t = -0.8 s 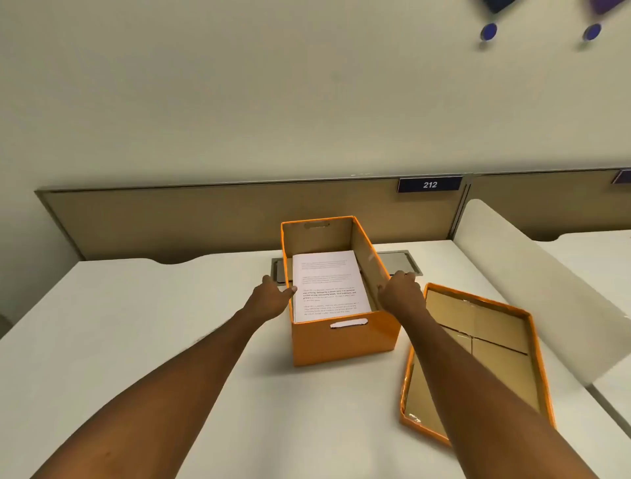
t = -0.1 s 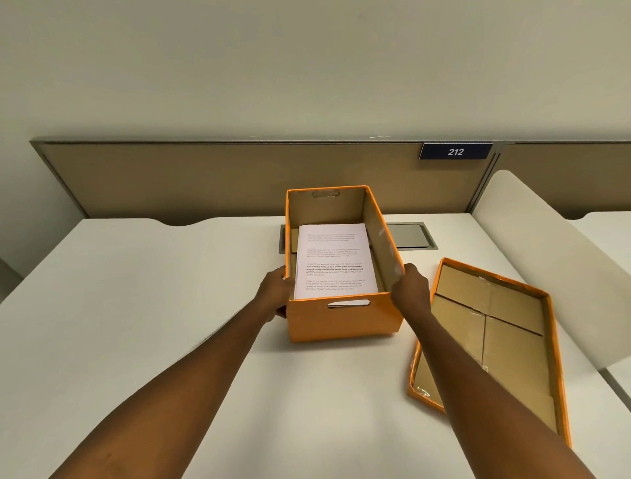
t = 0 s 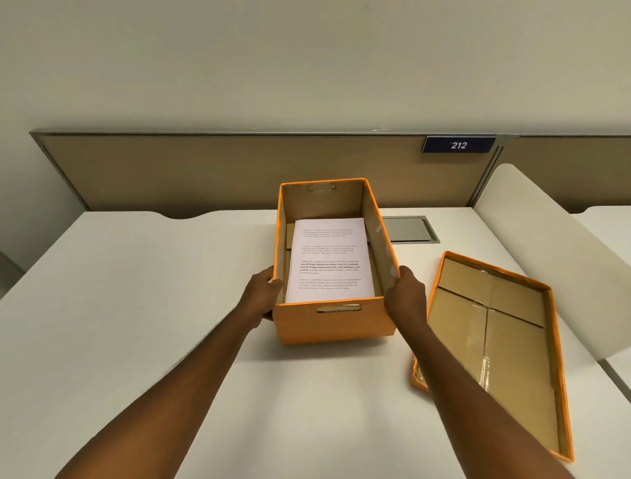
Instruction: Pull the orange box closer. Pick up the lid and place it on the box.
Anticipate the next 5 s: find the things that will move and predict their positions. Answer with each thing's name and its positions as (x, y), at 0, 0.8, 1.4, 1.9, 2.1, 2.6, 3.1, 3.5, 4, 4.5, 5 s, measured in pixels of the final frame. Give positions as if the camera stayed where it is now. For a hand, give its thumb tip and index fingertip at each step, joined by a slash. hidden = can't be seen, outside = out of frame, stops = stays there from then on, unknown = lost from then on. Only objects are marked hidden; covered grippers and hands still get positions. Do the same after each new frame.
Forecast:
orange cardboard box: (332, 262) (264, 348) (264, 362) stops
orange box lid: (493, 341) (493, 341) (493, 341) (490, 339) (494, 343) (486, 336) (455, 256) (378, 177) (310, 252) (277, 302) (268, 330)
left hand: (276, 282)/(287, 272) (189, 385)/(187, 367) (336, 361)/(323, 340) (440, 365)/(414, 353) (430, 369)/(416, 365) (427, 374)/(424, 372) (448, 270)/(413, 257) (485, 210)/(420, 207) (254, 265)/(261, 243) (198, 298)/(198, 294) (190, 334)/(199, 327)
right hand: (399, 285)/(395, 281) (352, 412)/(337, 388) (438, 385)/(450, 390) (532, 395)/(555, 408) (547, 405)/(571, 414) (572, 426)/(570, 418) (571, 323)/(554, 314) (445, 285)/(452, 254) (378, 278)/(408, 275) (319, 330)/(354, 320) (307, 357)/(352, 338)

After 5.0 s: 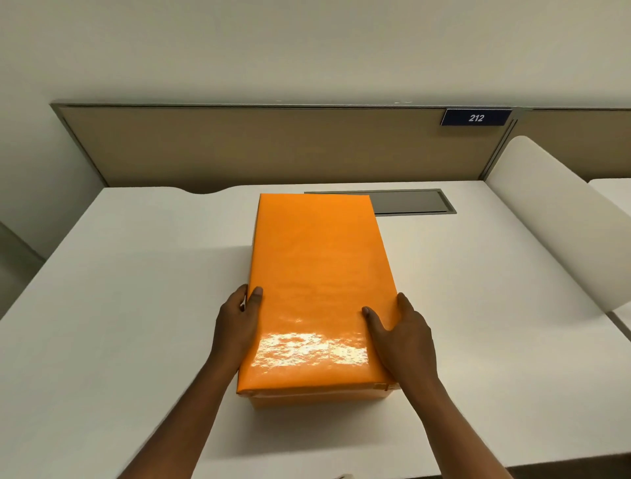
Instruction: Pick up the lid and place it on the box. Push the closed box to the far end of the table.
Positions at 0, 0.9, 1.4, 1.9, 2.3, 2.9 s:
orange cardboard box: (317, 331) (317, 331) (322, 325) (329, 321) (260, 290) (115, 222)
orange box lid: (315, 288) (315, 286) (320, 282) (331, 283) (254, 256) (111, 185)
left hand: (257, 286)/(259, 283) (262, 286)/(247, 266) (246, 283)/(243, 276) (245, 348)/(252, 339) (170, 314)/(177, 305) (38, 221)/(49, 223)
right hand: (367, 305)/(401, 289) (358, 301)/(390, 272) (384, 297)/(397, 277) (377, 383)/(393, 311) (291, 356)/(320, 282) (144, 253)/(180, 208)

